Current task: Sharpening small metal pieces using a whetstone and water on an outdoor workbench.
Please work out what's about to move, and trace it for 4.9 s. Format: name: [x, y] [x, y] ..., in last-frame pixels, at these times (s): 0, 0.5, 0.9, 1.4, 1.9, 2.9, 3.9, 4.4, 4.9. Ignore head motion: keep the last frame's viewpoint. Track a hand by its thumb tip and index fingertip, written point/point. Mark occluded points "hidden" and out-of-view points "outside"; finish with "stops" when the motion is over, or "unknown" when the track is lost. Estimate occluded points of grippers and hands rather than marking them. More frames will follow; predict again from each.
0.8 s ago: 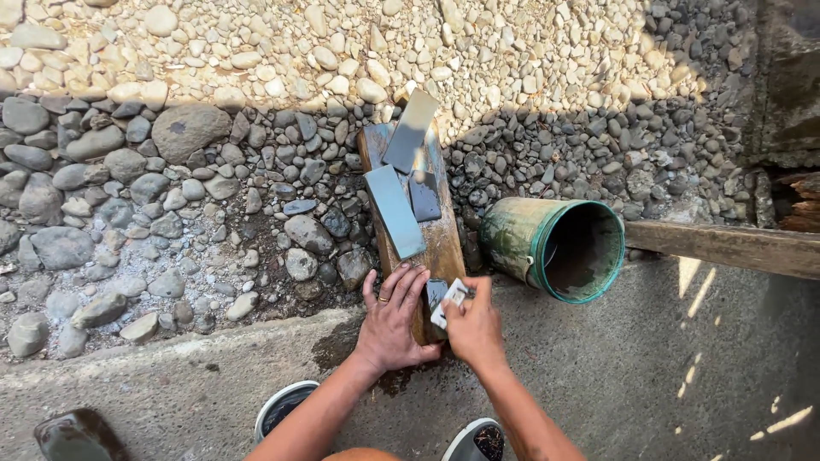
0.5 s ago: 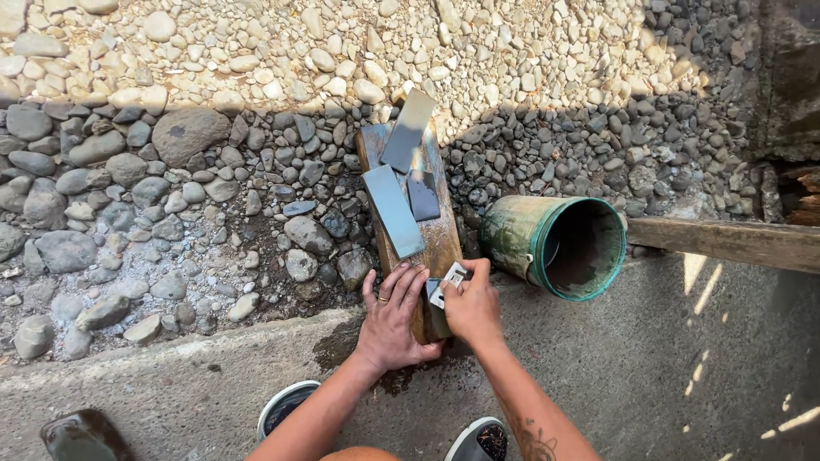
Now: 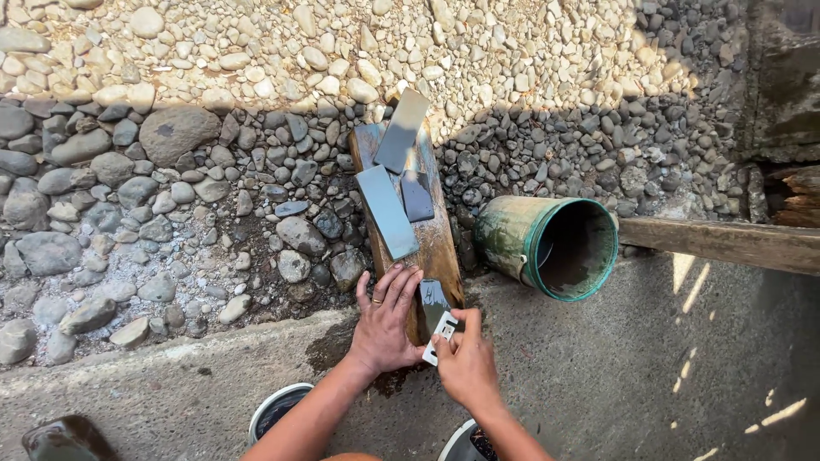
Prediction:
small slotted metal blade: [441, 337] [440, 295] [441, 286] [449, 337] [443, 297] [440, 315] [450, 336] [439, 300] [441, 332]
right hand: [438, 324]/[458, 303] [439, 304]/[453, 281] [441, 298]/[455, 276] [446, 323]/[463, 302] [442, 303]/[466, 285] [439, 314]/[455, 293] [446, 322]/[469, 302] [436, 308]/[456, 288] [439, 320]/[456, 299]

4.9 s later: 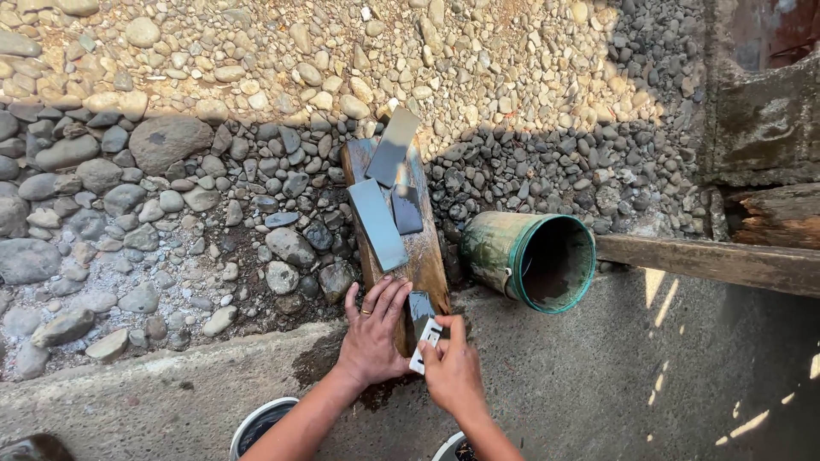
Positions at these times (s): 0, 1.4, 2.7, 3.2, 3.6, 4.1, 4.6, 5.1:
small slotted metal blade: [425, 346] [444, 271] [468, 420] [465, 420] [464, 423] [438, 339] [424, 302] [429, 330]
left hand: [425, 357]/[406, 284] [423, 361]/[403, 285] outside/[502, 400] outside/[500, 398] outside/[501, 394] [438, 402]/[429, 294] [416, 357]/[401, 274] [418, 355]/[403, 271]
right hand: [423, 333]/[440, 313] [442, 278]/[457, 261] [463, 454]/[475, 345] [465, 446]/[474, 345] [474, 414]/[469, 344] [437, 345]/[453, 311] [424, 306]/[442, 287] [429, 319]/[448, 301]

